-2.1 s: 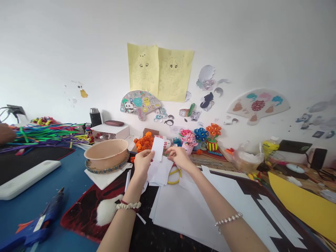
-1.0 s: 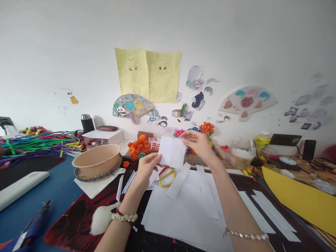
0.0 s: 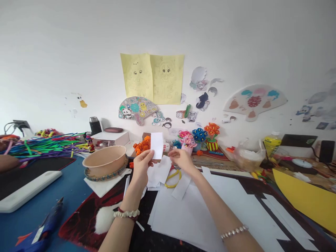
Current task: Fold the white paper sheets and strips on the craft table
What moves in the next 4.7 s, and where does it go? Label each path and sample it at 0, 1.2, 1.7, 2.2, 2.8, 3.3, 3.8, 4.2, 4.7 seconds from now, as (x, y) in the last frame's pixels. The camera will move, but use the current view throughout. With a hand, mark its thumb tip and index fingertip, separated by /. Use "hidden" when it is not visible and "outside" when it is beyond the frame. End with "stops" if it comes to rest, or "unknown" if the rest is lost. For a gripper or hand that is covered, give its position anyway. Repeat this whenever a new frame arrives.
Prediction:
white paper piece: (157, 146) (202, 175) (214, 203) (214, 203) (215, 213) (220, 222) (214, 194) (204, 205) (201, 215)
left hand: (157, 151)/(157, 153) (192, 169)/(187, 176) (205, 181)/(204, 190) (208, 183)/(205, 190) (205, 188)/(203, 198) (204, 189)/(200, 197) (196, 173)/(195, 182) (206, 185)/(194, 193) (208, 188)/(202, 202)
right hand: (169, 159)/(169, 156) (207, 177)/(204, 179) (208, 180)/(206, 185) (207, 182)/(209, 187) (205, 186)/(207, 194) (205, 188)/(208, 197) (216, 174)/(219, 183) (208, 183)/(213, 193) (209, 193)/(218, 205)

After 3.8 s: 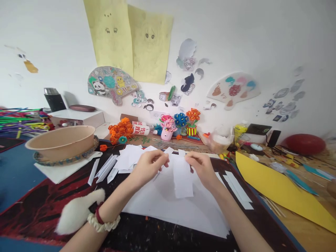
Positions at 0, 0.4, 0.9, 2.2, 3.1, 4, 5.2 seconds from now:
white paper piece: (182, 176) (171, 187) (167, 196) (177, 188) (179, 186) (179, 188) (180, 188)
left hand: (167, 157)/(165, 166) (175, 169)/(163, 177) (178, 171)/(169, 185) (172, 165)/(173, 168) stops
right hand: (187, 158)/(188, 166) (178, 167)/(182, 176) (178, 175)/(185, 186) (173, 169)/(181, 179) (174, 166)/(172, 174) stops

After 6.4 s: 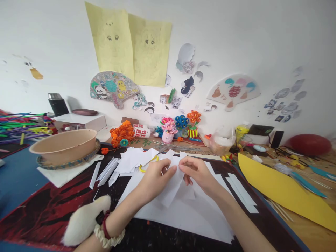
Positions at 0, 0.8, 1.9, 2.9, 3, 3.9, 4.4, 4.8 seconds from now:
white paper piece: (172, 186) (171, 187) (173, 185) (172, 179) (172, 179) (171, 195) (169, 195) (171, 194)
left hand: (175, 166)/(168, 174) (175, 167)/(175, 173) (173, 166)/(176, 174) (171, 162)/(172, 164) (173, 165)/(174, 164) (172, 170)/(173, 173) stops
right hand: (179, 166)/(180, 169) (177, 167)/(178, 170) (178, 168)/(180, 170) (177, 166)/(177, 167) (177, 167)/(178, 170) (174, 175)/(173, 175) (174, 173)/(175, 176) (176, 173)/(177, 175)

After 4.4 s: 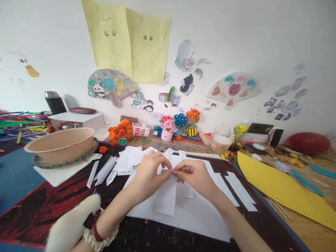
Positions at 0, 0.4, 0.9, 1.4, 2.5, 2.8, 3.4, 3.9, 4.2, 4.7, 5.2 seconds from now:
white paper piece: (166, 194) (169, 193) (174, 187) (176, 185) (174, 194) (174, 192) (178, 182) (172, 183) (169, 197) (169, 200) (168, 197)
left hand: (169, 169)/(171, 172) (169, 169)/(171, 172) (169, 168)/(171, 172) (170, 168)/(171, 171) (170, 168)/(171, 172) (169, 168)/(170, 172) (165, 164)/(167, 169) (173, 166)/(173, 171) (176, 166)/(170, 179) (176, 169)/(172, 180) (173, 166)/(169, 178)
right hand: (172, 172)/(174, 175) (174, 172)/(175, 174) (177, 170)/(180, 172) (179, 169)/(181, 171) (175, 172)/(176, 174) (176, 171)/(177, 173) (183, 165)/(185, 167) (178, 167)/(178, 171) (179, 168)/(180, 172) (177, 172)/(178, 173) (177, 172)/(180, 174)

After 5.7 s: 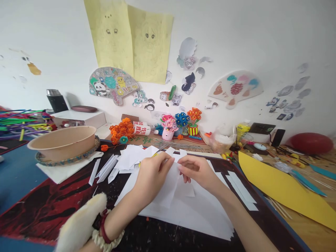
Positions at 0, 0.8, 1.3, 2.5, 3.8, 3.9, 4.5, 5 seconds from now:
white paper piece: (169, 187) (175, 196) (181, 191) (170, 187) (186, 184) (189, 187) (176, 180) (174, 183)
left hand: (171, 160)/(171, 167) (175, 178)/(175, 185) (172, 178)/(172, 185) (170, 161)/(165, 173) (167, 176)/(175, 158) (164, 172)/(172, 160) (154, 165)/(166, 159) (149, 154)/(156, 155)
right hand: (179, 167)/(178, 168) (178, 174)/(181, 183) (184, 171)/(187, 179) (192, 174)/(194, 181) (178, 168)/(191, 175) (178, 167)/(190, 175) (177, 174)/(179, 181) (177, 177)/(179, 184)

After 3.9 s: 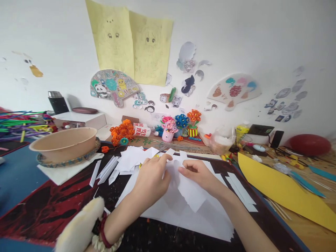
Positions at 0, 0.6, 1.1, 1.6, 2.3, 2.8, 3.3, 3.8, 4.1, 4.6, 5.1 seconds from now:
white paper piece: (189, 188) (177, 181) (174, 184) (177, 188) (179, 192) (181, 192) (175, 183) (165, 187) (161, 183) (162, 184) (160, 165)
white paper half piece: hidden hidden hidden hidden hidden hidden hidden (190, 189) (193, 191) (195, 191) (189, 178)
left hand: (164, 173)/(173, 162) (155, 166)/(166, 160) (150, 156)/(157, 156) (172, 177)/(175, 181) (178, 178)/(178, 184) (180, 174)/(179, 182) (176, 169)/(173, 176) (170, 177)/(166, 183) (168, 175)/(163, 182) (167, 182)/(165, 178) (164, 162)/(158, 164)
right hand: (179, 169)/(190, 177) (177, 175)/(180, 182) (178, 178)/(179, 185) (177, 178)/(176, 184) (178, 180)/(179, 185) (180, 177)/(181, 183) (183, 168)/(184, 174) (180, 183)/(187, 187) (180, 181)/(187, 187) (187, 189)/(178, 174) (183, 171)/(180, 163)

